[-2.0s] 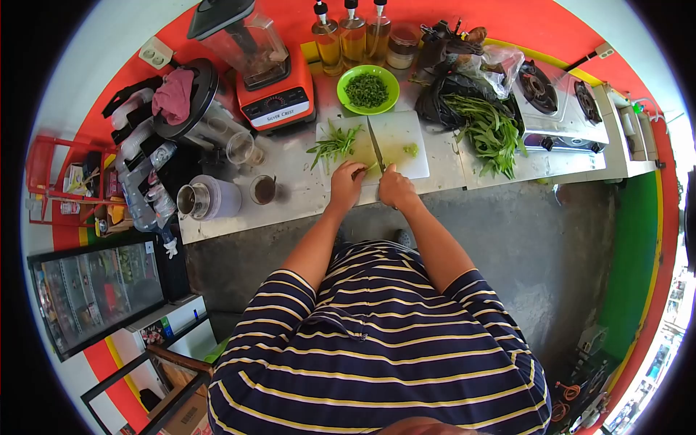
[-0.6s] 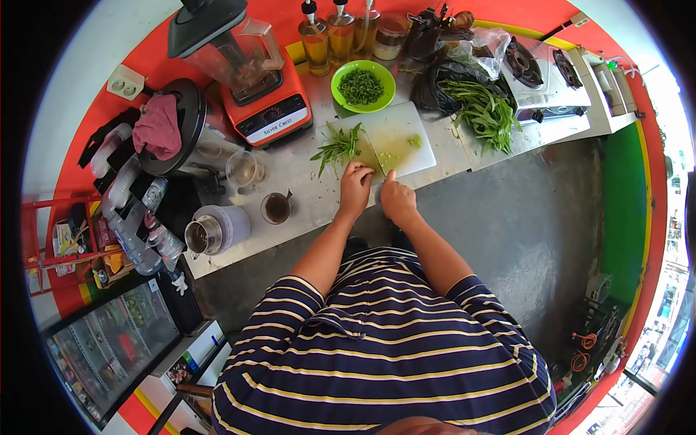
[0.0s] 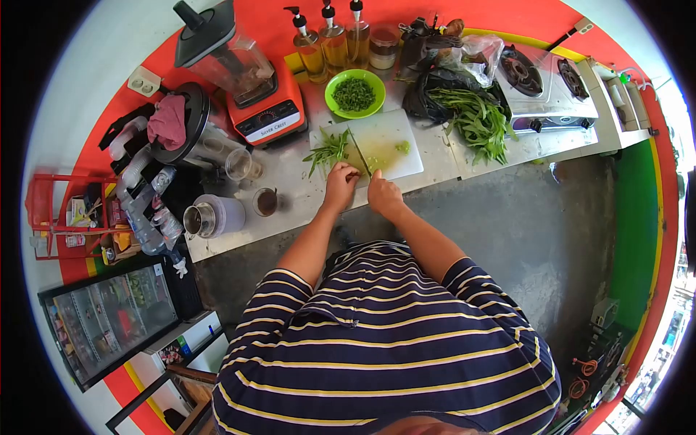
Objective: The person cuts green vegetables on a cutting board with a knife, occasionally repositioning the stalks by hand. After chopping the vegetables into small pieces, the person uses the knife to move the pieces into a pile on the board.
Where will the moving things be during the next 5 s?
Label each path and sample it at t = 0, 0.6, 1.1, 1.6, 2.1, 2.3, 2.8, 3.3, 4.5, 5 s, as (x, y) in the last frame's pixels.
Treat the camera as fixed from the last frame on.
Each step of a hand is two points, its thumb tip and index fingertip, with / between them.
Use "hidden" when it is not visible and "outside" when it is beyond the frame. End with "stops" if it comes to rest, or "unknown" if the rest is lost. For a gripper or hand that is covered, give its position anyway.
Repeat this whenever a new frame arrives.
kitchen knife: (362, 159) (392, 149) (386, 159) (384, 161) (381, 162) (379, 157) (379, 161) (375, 161) (372, 160) (371, 158)
green vegetable stalk: (360, 174) (373, 170) (378, 172) (378, 172) (376, 171) stops
left hand: (359, 175)/(359, 171) (366, 172)/(367, 168) (372, 172)/(373, 168) (372, 170)/(372, 167) (372, 170)/(372, 167) (371, 170)/(373, 166) (373, 171)/(374, 167) (373, 169)/(368, 167) (367, 170)/(367, 169) (368, 172)/(366, 170)
right hand: (375, 186)/(380, 177) (403, 177)/(409, 170) (403, 183)/(406, 176) (403, 186)/(404, 172) (401, 188)/(402, 180) (399, 182)/(401, 172) (397, 186)/(398, 175) (392, 190)/(393, 174) (388, 190)/(391, 176) (386, 188)/(388, 176)

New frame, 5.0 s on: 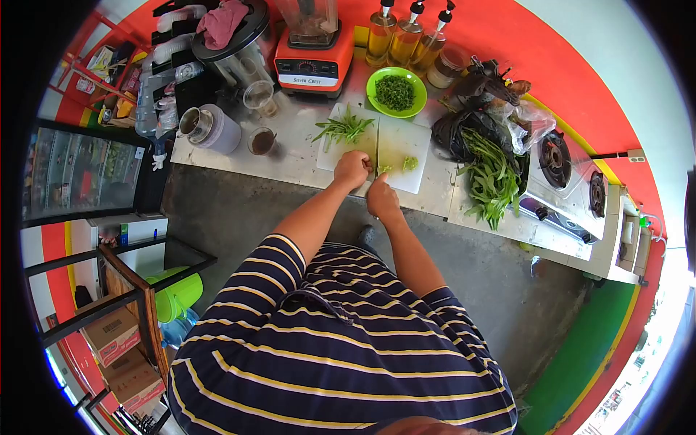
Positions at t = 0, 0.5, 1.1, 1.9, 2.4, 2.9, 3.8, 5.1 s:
kitchen knife: (377, 156) (378, 152) (380, 180) (437, 185) (448, 184) (410, 173) (394, 164) (386, 163)
green vegetable stalk: hidden hidden hidden (336, 133) (346, 126) (350, 131) (373, 159) (384, 161)
left hand: (368, 167)/(367, 164) (369, 167)/(368, 164) (349, 141)/(352, 142) (333, 135)/(336, 128) (339, 128)/(338, 126) (342, 134)/(345, 129) (370, 159)/(375, 150) (382, 156)/(383, 153)
right hand: (375, 190)/(383, 180) (379, 186)/(386, 178) (394, 208)/(401, 199) (433, 216)/(438, 213) (444, 215)/(449, 213) (417, 201)/(421, 199) (401, 191)/(411, 189) (384, 195)/(394, 181)

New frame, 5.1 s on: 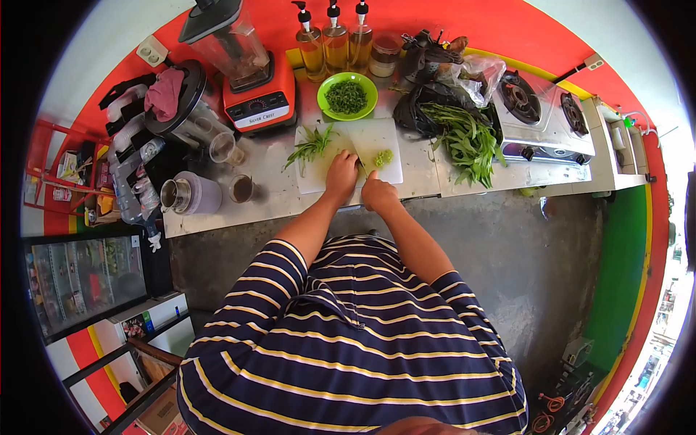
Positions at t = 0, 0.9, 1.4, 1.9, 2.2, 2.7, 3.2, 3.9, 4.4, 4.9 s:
kitchen knife: (362, 165) (357, 163) (353, 158) (351, 162) (351, 154) (349, 158) (350, 164) (347, 160) (344, 167) (340, 167)
green vegetable stalk: (360, 164) (353, 167) (348, 168) (343, 168) (344, 167) (341, 171) stops
left hand: (355, 160)/(356, 157) (349, 163)/(352, 159) (346, 169)/(333, 167) (341, 168)/(336, 167) (339, 171)/(337, 168) (334, 174)/(338, 167) (331, 176)/(333, 171) stops
right hand: (371, 195)/(376, 179) (364, 195)/(372, 176) (359, 188)/(367, 176) (356, 190)/(363, 179) (359, 184)/(366, 175) (356, 194)/(364, 181) (353, 193)/(364, 177) (355, 192)/(364, 183) (349, 203)/(359, 190) (344, 197)/(352, 188)

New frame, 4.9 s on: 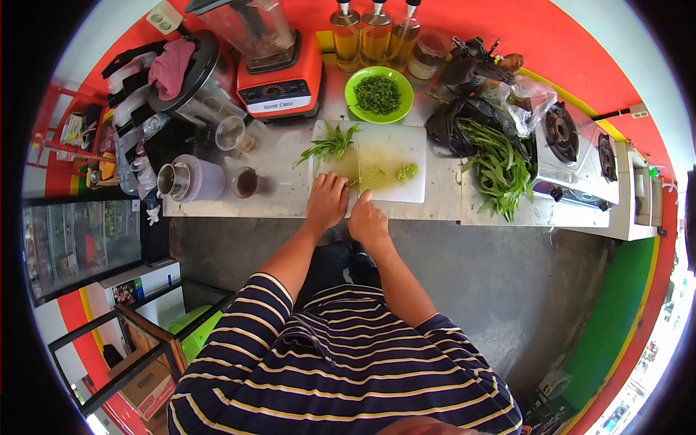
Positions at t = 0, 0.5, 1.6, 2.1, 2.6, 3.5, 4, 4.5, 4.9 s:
kitchen knife: (359, 174) (359, 171) (389, 174) (381, 168) (379, 172) (376, 171) (376, 174) (378, 180) (375, 172)
green vegetable stalk: (353, 182) (354, 182) (380, 181) (378, 180) (377, 181) (373, 183) (374, 186) (372, 181) (374, 179)
left hand: (346, 187)/(345, 179) (346, 188)/(349, 180) (374, 177)/(375, 174) (371, 180)/(375, 176) (371, 182)/(373, 179) (370, 183)/(368, 182) (368, 184)/(368, 183) (368, 179)/(366, 174) (369, 181)/(369, 180)
right hand: (357, 209)/(367, 200) (358, 204)/(369, 197) (391, 210)/(398, 205) (384, 205)/(391, 197) (377, 211)/(387, 202) (378, 209)/(386, 200) (382, 209)/(388, 202) (383, 217)/(389, 209) (379, 207)/(387, 194)

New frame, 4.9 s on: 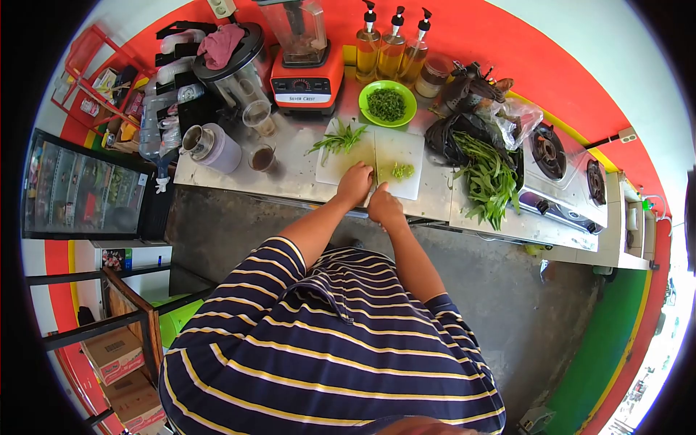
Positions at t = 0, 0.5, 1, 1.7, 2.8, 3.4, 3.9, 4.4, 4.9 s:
kitchen knife: (376, 167) (375, 163) (382, 183) (403, 167) (395, 177) (389, 176) (380, 181) (378, 178) (374, 175)
green vegetable stalk: hidden hidden hidden (340, 139) (361, 172) (357, 174) (366, 176) stops
left hand: (370, 174)/(370, 173) (370, 174)/(370, 174) (332, 155)/(332, 150) (343, 137)/(340, 135) (362, 174)/(363, 168) (356, 176)/(359, 166) (362, 173)/(363, 169) (367, 177)/(370, 169) (367, 178)/(369, 175)
right hand: (376, 198)/(384, 189) (374, 195)/(382, 189) (395, 208)/(399, 205) (414, 197)/(417, 194) (402, 207)/(406, 203) (390, 206)/(394, 202) (380, 208)/(388, 205) (383, 207)/(387, 209) (376, 202)/(381, 199)

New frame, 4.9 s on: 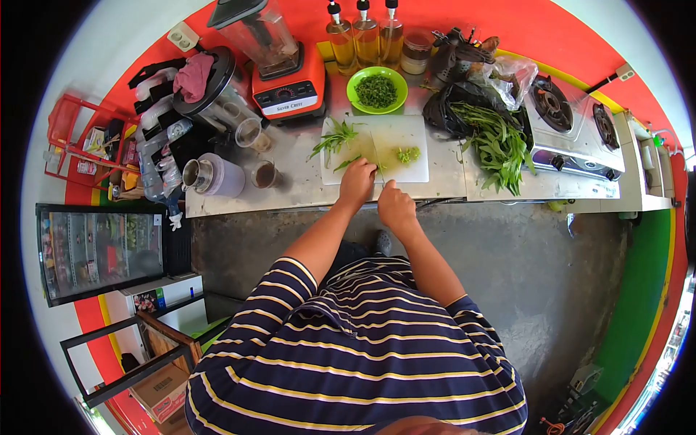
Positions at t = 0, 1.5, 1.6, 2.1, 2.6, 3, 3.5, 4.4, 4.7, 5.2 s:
kitchen knife: (380, 166) (373, 161) (374, 166) (371, 159) (372, 167) (371, 166) (370, 168) (381, 186) (405, 166) (404, 164)
green vegetable stalk: (375, 167) (369, 168) (370, 169) (368, 169) (369, 170) (369, 172) (367, 172) (346, 163) (351, 158) (356, 160)
left hand: (373, 170)/(375, 167) (370, 170)/(367, 167) (370, 170)/(368, 168) (367, 170)/(366, 167) (367, 170)/(367, 168) (368, 175)/(368, 171) (366, 172)/(366, 168) (333, 181)/(335, 166) (343, 178)/(345, 158) (361, 165)/(358, 154)
right hand: (387, 192)/(392, 188) (383, 188)/(389, 181) (382, 194)/(389, 188) (381, 189)/(388, 181) (381, 196)/(387, 189) (381, 196)/(387, 189) (378, 197)/(383, 190) (400, 208)/(405, 199) (416, 194)/(424, 189) (410, 195)/(419, 192)

